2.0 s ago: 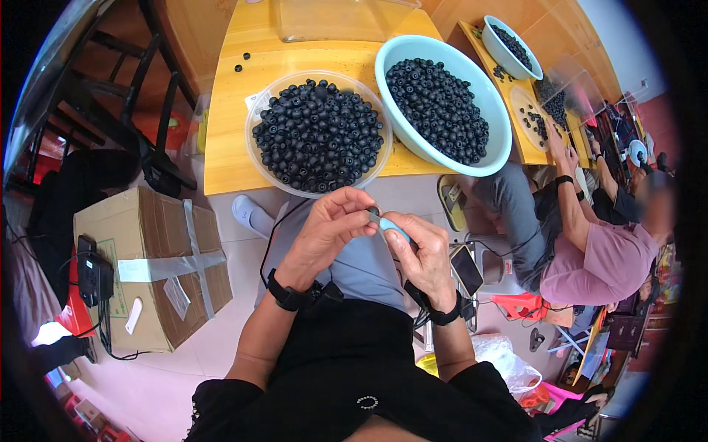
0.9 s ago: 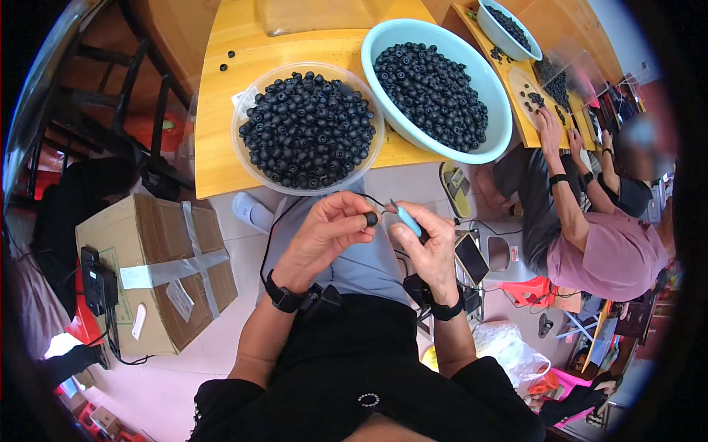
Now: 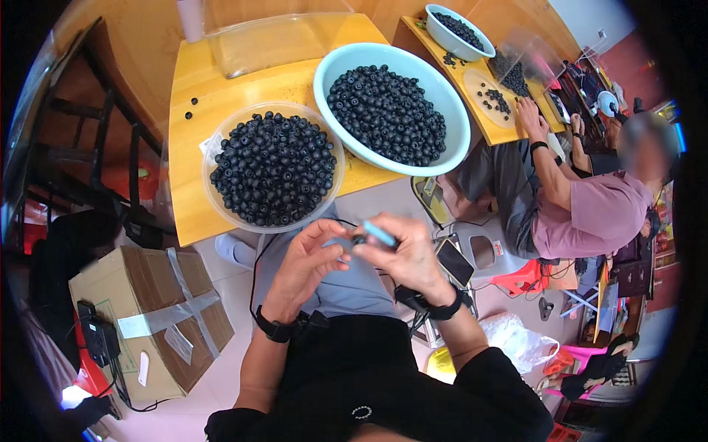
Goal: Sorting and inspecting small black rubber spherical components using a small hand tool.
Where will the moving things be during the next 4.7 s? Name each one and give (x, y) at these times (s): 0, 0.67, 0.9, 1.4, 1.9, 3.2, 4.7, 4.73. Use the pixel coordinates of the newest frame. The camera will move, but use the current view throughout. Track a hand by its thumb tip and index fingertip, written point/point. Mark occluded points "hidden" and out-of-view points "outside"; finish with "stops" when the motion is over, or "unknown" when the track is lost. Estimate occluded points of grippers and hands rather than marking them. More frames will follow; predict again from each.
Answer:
small knife with light blue handle: (378, 233) (407, 211) (372, 249) (358, 257) (348, 261) (377, 236) (385, 237) (383, 238)
black rubber bead: hidden hidden hidden hidden hidden (336, 225) (346, 244) (346, 244)
left hand: (341, 249)/(340, 236) (303, 232)/(307, 222) (253, 192)/(252, 183) (259, 181)/(255, 176) (250, 177)/(249, 171) (326, 225)/(332, 213) (339, 244)/(339, 233) (339, 244)/(339, 233)
right hand: (361, 249)/(361, 231) (387, 215)/(387, 205) (359, 251)/(359, 243) (349, 260)/(347, 250) (342, 264)/(339, 254) (370, 241)/(368, 228) (370, 246)/(370, 230) (367, 249)/(367, 231)

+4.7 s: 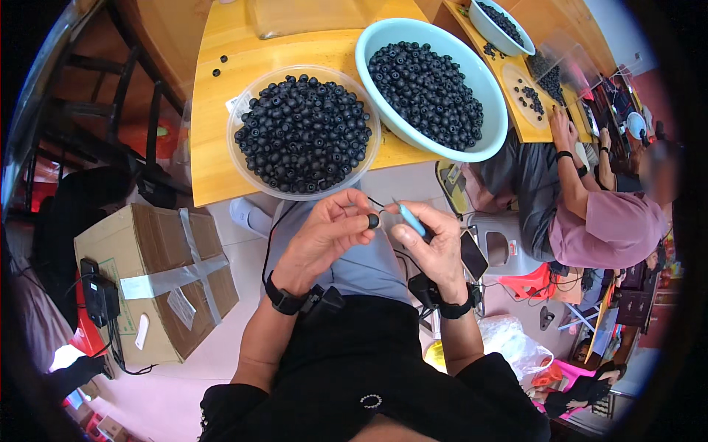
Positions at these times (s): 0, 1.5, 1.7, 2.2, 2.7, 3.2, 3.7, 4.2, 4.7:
small knife with light blue handle: (410, 219) (455, 180) (420, 212) (389, 224) (386, 221) (382, 231) (387, 218) (397, 215) (380, 223)
black rubber bead: hidden hidden hidden (298, 156) (356, 212) (361, 216) (361, 231) (366, 224) (351, 215)
left hand: (366, 221)/(366, 208) (314, 188)/(318, 182) (305, 168)/(305, 157) (301, 162)/(302, 147) (346, 213)/(354, 198) (353, 219)/(356, 207) (355, 233)/(357, 224) (356, 229)/(366, 212) (356, 221)/(350, 212)
right hand: (393, 228)/(394, 210) (431, 182)/(431, 172) (400, 212)/(399, 205) (375, 226)/(375, 217) (383, 229)/(380, 217) (375, 235)/(376, 222) (388, 225)/(391, 218) (397, 218)/(397, 216) (379, 228)/(381, 223)

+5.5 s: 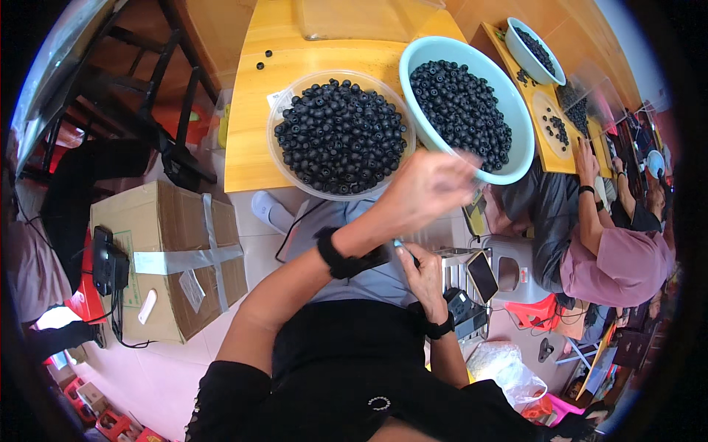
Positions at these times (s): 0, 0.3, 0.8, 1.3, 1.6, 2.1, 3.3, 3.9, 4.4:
small knife with light blue handle: (398, 244) (397, 244) (386, 250) (391, 248) (413, 239) (427, 228) (426, 225) (435, 225) (424, 232)
black rubber bead: hidden hidden hidden hidden (410, 208) (411, 219) (406, 230) (408, 227) (395, 217)
left hand: (459, 206)/(468, 183) (440, 186)/(451, 158) (362, 166)/(364, 153) (377, 167)/(379, 155) (401, 209)/(407, 196) (402, 219)/(411, 208) (400, 232)/(399, 223) (400, 229)/(409, 216) (399, 226)/(398, 213)
right hand: (399, 251)/(401, 249) (398, 250)/(398, 248) (386, 254)/(388, 251) (391, 251)/(392, 249) (407, 238)/(407, 235) (423, 236)/(420, 230) (419, 236)/(423, 226) (434, 229)/(435, 225) (422, 235)/(425, 232)

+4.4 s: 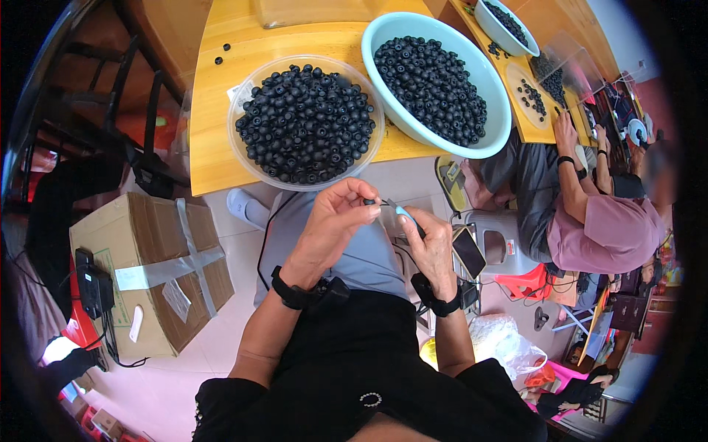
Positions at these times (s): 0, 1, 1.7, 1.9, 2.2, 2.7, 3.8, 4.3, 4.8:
small knife with light blue handle: (403, 214) (399, 229) (376, 235) (371, 237) (370, 236) (412, 198) (395, 218) (410, 200) (401, 210)
black rubber bead: hidden hidden hidden hidden (289, 142) (365, 191) (375, 203) (376, 212) (361, 202)
left hand: (374, 212)/(372, 199) (474, 161)/(471, 115) (281, 150)/(279, 141) (289, 150)/(283, 138) (289, 148)/(289, 134) (356, 193)/(368, 176) (367, 207)/(368, 198) (367, 211)/(371, 202) (365, 212)/(361, 195)
right hand: (401, 219)/(403, 214) (392, 231)/(395, 227) (373, 235)/(377, 233) (368, 239)/(373, 236) (367, 237)/(370, 235) (411, 205)/(409, 200) (391, 222)/(394, 210) (409, 205)/(411, 203) (399, 213)/(402, 210)

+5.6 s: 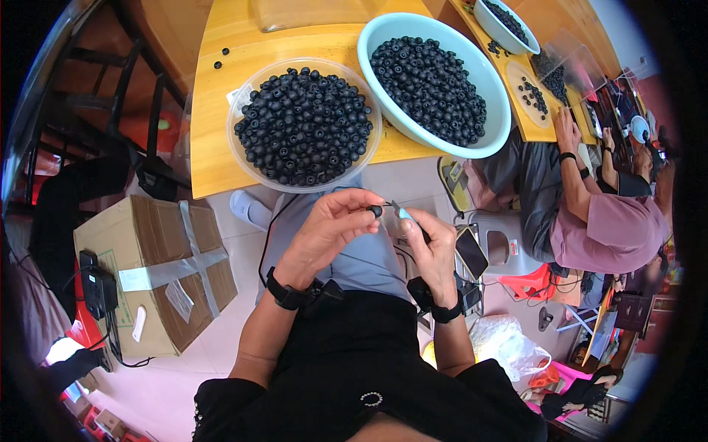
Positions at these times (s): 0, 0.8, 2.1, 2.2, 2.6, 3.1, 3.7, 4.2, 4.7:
small knife with light blue handle: (406, 218) hidden (395, 232) (396, 231) (403, 223) (402, 226) (416, 233) (395, 234) (379, 235)
left hand: (369, 217)/(379, 201) (366, 221)/(368, 203) (361, 219)/(367, 202) (360, 218)/(367, 200) (360, 218)/(365, 199) (363, 218)/(357, 214) (485, 113)/(471, 67) (301, 140)/(292, 138) (297, 132)/(298, 127)

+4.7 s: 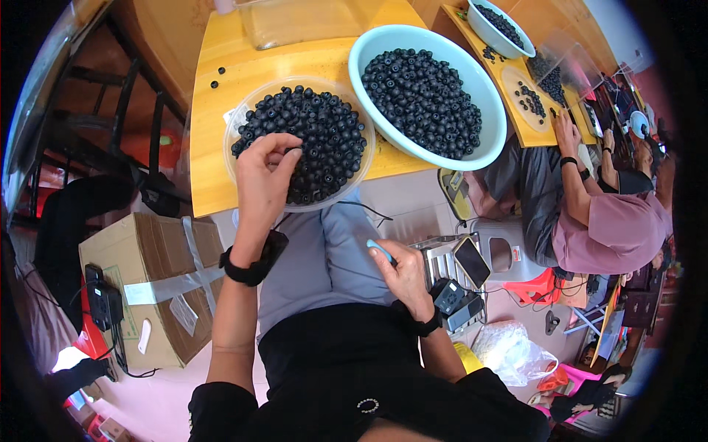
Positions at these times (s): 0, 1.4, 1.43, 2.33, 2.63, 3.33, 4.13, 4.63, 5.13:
small knife with light blue handle: (377, 249) (387, 236) (387, 236) (394, 224) (384, 232) (385, 237) (383, 241) (402, 232) (397, 233)
black rubber bead: hidden (366, 222) (366, 222) (364, 224) (349, 222) (360, 227) stops
left hand: (294, 151)/(295, 146) (355, 223)/(358, 213) (355, 224)/(358, 214) (358, 232)/(363, 214) (355, 229)/(349, 217) (356, 218)/(358, 218) (357, 232)/(362, 219) (355, 222)/(367, 213) (351, 221)/(362, 216)
right hand: (373, 251)/(376, 246) (381, 240)/(385, 226) (381, 240)/(385, 227) (393, 230)/(396, 226) (382, 237)/(386, 234) (382, 240)/(385, 238) (380, 243)/(383, 241) (399, 237)/(400, 227) (393, 240)/(393, 229)

